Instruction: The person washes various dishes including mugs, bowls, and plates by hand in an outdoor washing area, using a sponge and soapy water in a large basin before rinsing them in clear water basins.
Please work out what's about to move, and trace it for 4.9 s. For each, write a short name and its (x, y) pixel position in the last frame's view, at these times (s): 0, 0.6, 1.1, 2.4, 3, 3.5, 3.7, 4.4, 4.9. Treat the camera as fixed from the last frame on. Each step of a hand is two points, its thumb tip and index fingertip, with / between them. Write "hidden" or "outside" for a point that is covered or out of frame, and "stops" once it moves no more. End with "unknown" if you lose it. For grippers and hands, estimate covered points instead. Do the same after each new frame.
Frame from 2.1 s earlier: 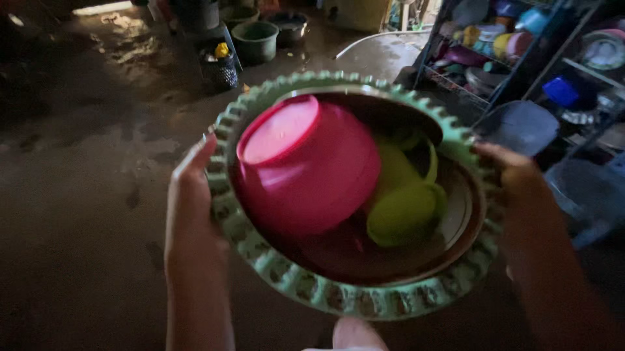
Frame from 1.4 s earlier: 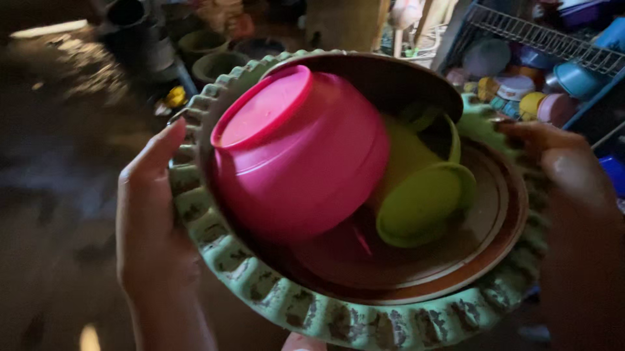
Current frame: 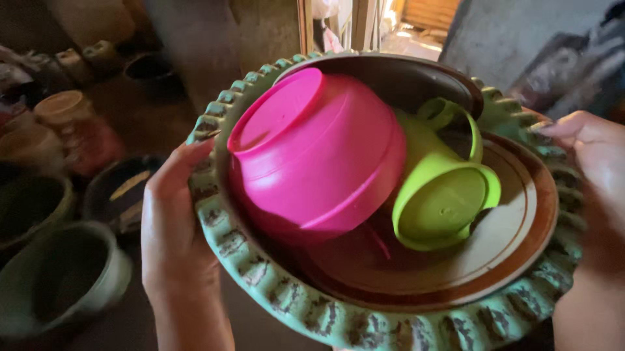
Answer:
green scalloped basin with dishes: (386, 203) (395, 226) (358, 241) (269, 269) (216, 316) (225, 313) (226, 297) (198, 168) (160, 139)
lime green plastic mug: (439, 183) (455, 203) (411, 214) (298, 248) (258, 294) (260, 311) (261, 292) (216, 144) (176, 126)
left hand: (200, 141)/(221, 135) (160, 156)/(190, 141) (82, 215)/(116, 185) outside outside outside outside (79, 203)/(89, 166) (85, 162)/(94, 151)
right hand: (549, 129)/(517, 128) (557, 128)/(532, 122) (472, 123)/(459, 116) (392, 127)/(390, 122) (367, 151)/(365, 152) (378, 138)/(376, 137) (372, 136)/(349, 130) (289, 101)/(268, 97) (229, 103)/(223, 107)

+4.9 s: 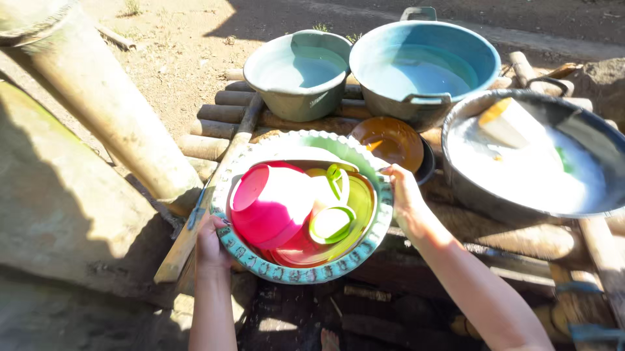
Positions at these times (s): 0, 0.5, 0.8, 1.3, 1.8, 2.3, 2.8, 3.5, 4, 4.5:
green scalloped basin with dishes: (301, 207) (299, 174) (302, 171) (297, 160) stops
lime green plastic mug: (330, 208) (317, 177) (319, 174) (313, 159) stops
cream mug with yellow inside: (513, 127) (513, 127) (513, 127) (513, 127) (513, 127) (563, 141) (536, 143) (513, 160) (530, 170) (504, 174)
yellow sponge: hidden (502, 172) (502, 172) (502, 172) (502, 172) (511, 166) (519, 160) (483, 144) hidden hidden
left hand: (222, 222)/(230, 207) (246, 186)/(246, 174) (251, 178)/(254, 172) (247, 157)/(234, 149) (424, 166)/(429, 147) (481, 217)/(479, 204) (517, 149)/(514, 133) (484, 136)/(474, 138) (456, 186)/(467, 170) (469, 173)/(466, 160)
right hand: (386, 171)/(376, 172) (357, 151)/(352, 142) (359, 153)/(358, 147) (375, 140)/(381, 129) (505, 155)/(499, 139) (557, 156)/(555, 162) (532, 165)/(521, 160) (531, 172)/(527, 170) (550, 167)/(564, 172) (508, 183)/(501, 184)

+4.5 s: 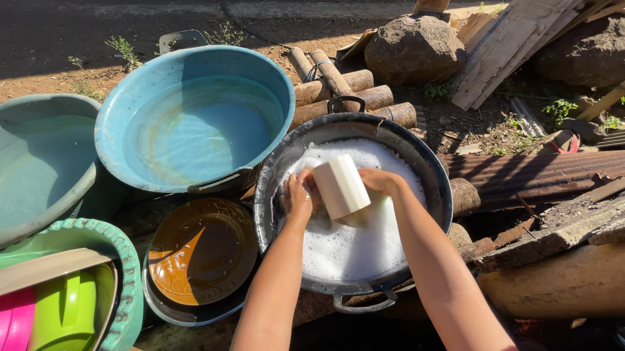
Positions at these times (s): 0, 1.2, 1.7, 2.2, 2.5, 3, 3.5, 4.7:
cream mug with yellow inside: (341, 187) (330, 144) (355, 152) (351, 147) (334, 154) (341, 153) (366, 157) (357, 134)
yellow sponge: hidden (357, 134) (312, 159) (339, 139) (339, 160) (339, 190) (328, 175) hidden
left hand: (311, 186)/(304, 171) (363, 158)/(353, 135) (303, 152)/(301, 156) (337, 158)/(333, 141) (347, 162)/(343, 151) (358, 152)/(356, 141) (322, 196)/(318, 165) (369, 135)/(368, 123)
right hand: (350, 180)/(346, 178) (349, 151)/(357, 140) (385, 152)/(385, 138) (367, 161)/(358, 159) (357, 175)/(358, 148) (359, 169)/(356, 133) (391, 150)/(386, 150) (364, 162)/(374, 136)

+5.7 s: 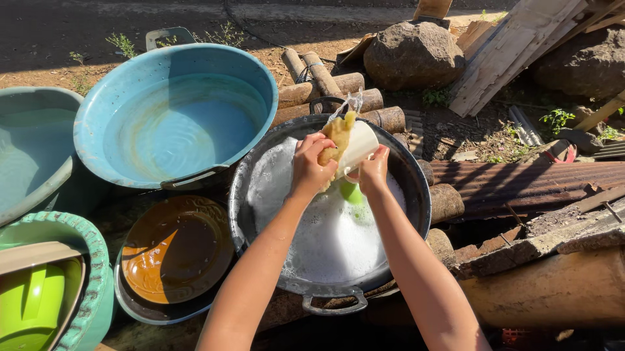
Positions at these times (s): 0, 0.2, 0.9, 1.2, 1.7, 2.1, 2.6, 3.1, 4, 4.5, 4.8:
cream mug with yellow inside: (353, 148) (326, 144) (332, 143) (349, 160) (337, 155) (330, 164) (310, 117) (186, 120) (192, 60) (229, 141) (222, 90)
yellow sponge: (335, 142) (368, 144) (305, 197) (299, 190) (328, 194) (332, 205) (313, 196) stops
left hand: (333, 161)/(332, 147) (367, 156)/(367, 138) (313, 166)/(301, 169) (309, 168)/(307, 164) (343, 162)/(339, 154) (342, 176)/(335, 158) (295, 134)/(275, 99) (201, 140)/(185, 107) (231, 92)/(202, 67) (236, 158)/(231, 134) (240, 123)/(232, 115)
right hand: (359, 164)/(367, 147) (355, 152)/(361, 137) (350, 165)/(354, 134) (362, 175)/(370, 158) (359, 167)/(359, 141) (352, 164)/(346, 144) (345, 127)/(350, 94) (246, 148)/(241, 135) (246, 160)/(233, 139) (253, 166)/(255, 160) (248, 163)/(257, 156)

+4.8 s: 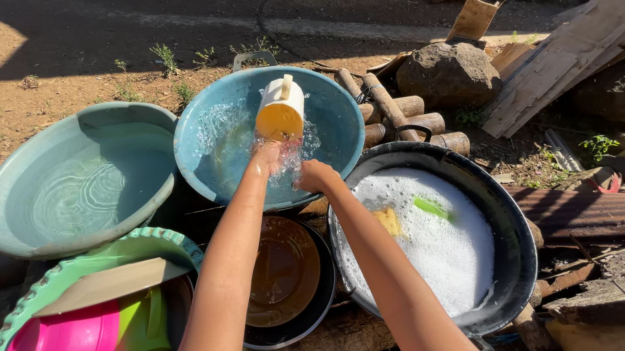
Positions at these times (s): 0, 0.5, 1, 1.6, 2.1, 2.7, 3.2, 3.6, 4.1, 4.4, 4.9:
cream mug with yellow inside: (280, 110) (274, 92) (114, 137) (111, 202) stops
yellow sponge: (386, 221) (386, 221) (386, 221) (369, 208) (372, 193) (399, 154) (365, 196) (396, 189) (349, 209) (418, 172) (371, 217)
lime green plastic mug: (432, 208) (432, 208) (432, 208) (426, 203) (438, 191) (418, 193) (430, 183) (428, 183) (432, 192) (418, 209) (430, 199)
left hand: (281, 140)/(272, 130) (266, 112)/(261, 102) (126, 158)/(86, 146) (393, 233)/(375, 217) (352, 178)/(354, 169) (395, 131)/(383, 125) (362, 180)/(347, 171) (392, 171)/(390, 163) (342, 196)/(335, 187) (383, 176)/(396, 161) (377, 200)/(377, 197)
right hand: (296, 184)/(303, 175) (295, 180)/(297, 174) (376, 163)/(374, 150) (410, 200)/(430, 182) (451, 169)/(417, 162) (423, 167)/(395, 159) (438, 167)/(414, 166) (432, 172)/(405, 165) (398, 182)/(412, 158) (391, 207)/(409, 161) (384, 210)/(379, 185)

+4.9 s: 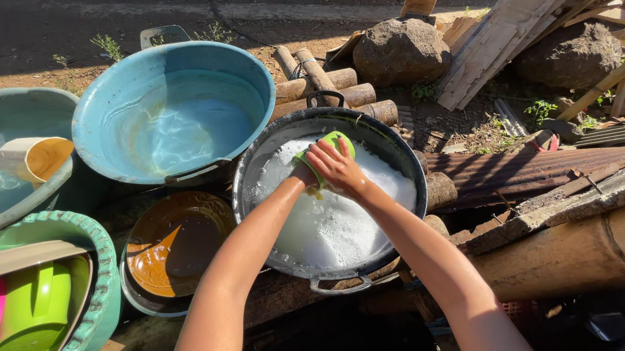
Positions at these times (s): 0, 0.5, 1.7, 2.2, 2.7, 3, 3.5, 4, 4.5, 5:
lime green plastic mug: (36, 306) (36, 306) (36, 306) (36, 306) (36, 306) (36, 306) (36, 306) (36, 306) (47, 312) (12, 238)
yellow sponge: (313, 188) (308, 172) (307, 184) (300, 179) stops
lime green plastic mug: (327, 156) (343, 131) (349, 142) (264, 98) (210, 142) (231, 145) (194, 79) (31, 147) (27, 154) hidden
left hand: (321, 174)/(322, 172) (307, 176)/(312, 169) (315, 165)/(306, 151) (254, 88)/(248, 92) (225, 159)/(226, 157) (228, 142)/(228, 153) (216, 113)/(213, 110) (79, 158)/(63, 149) (23, 161)/(15, 144) (49, 135)/(51, 120)
right hand: (317, 179)/(308, 155) (340, 150)/(319, 139) (373, 129)/(349, 121) (305, 88)/(301, 89) (245, 155)/(241, 142) (255, 158)/(255, 155) (245, 121)/(246, 119) (175, 124)/(167, 112) (107, 273)/(94, 270) (115, 219)/(108, 215)

